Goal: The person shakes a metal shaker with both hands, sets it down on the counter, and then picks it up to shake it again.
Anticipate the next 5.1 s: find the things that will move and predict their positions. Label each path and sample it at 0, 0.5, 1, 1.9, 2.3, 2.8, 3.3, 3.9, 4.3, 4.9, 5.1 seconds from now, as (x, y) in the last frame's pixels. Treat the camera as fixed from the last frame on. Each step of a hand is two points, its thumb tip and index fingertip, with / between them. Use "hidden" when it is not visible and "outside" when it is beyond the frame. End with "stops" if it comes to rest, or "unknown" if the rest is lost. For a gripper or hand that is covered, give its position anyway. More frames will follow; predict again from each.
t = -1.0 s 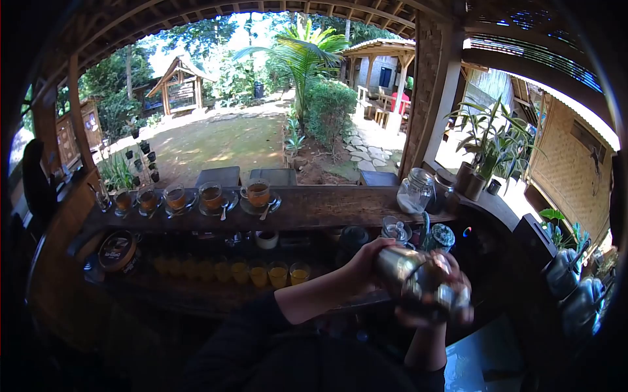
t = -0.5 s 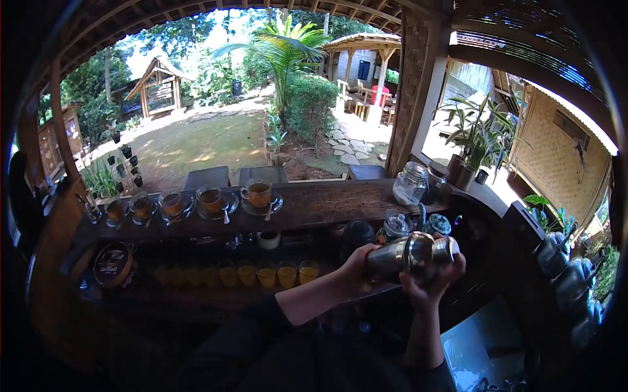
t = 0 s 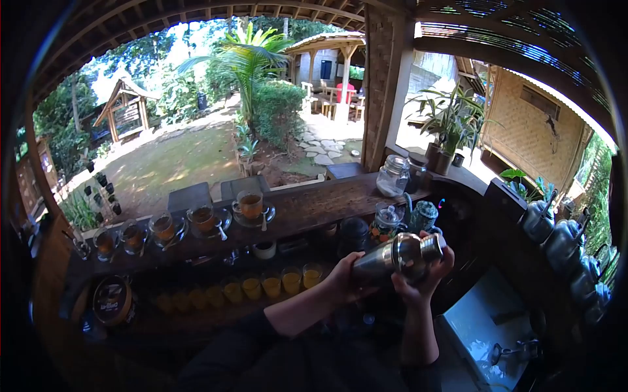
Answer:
stainless steel cocktail shaker: (398, 259) (403, 269) (433, 289) (469, 278) (466, 287) (425, 297) (389, 276) (396, 228) (424, 218) (464, 252) (428, 215)
left hand: (366, 252)/(381, 259) (365, 243)/(380, 250) (405, 233)/(417, 238) (435, 227)/(444, 229) (433, 231)/(445, 236) (390, 229)/(411, 238) (357, 238)/(375, 245) (362, 227)/(379, 232) (388, 213)/(402, 218) (429, 197)/(441, 205) (390, 208)/(402, 211)
right hand: (388, 284)/(441, 250) (393, 300)/(445, 279) (425, 313)/(465, 297) (482, 304)/(500, 259) (451, 317)/(490, 259) (405, 326)/(463, 274) (357, 311)/(424, 274) (383, 254)/(435, 209) (419, 248)/(463, 210) (440, 247)/(481, 245) (431, 228)/(467, 207)

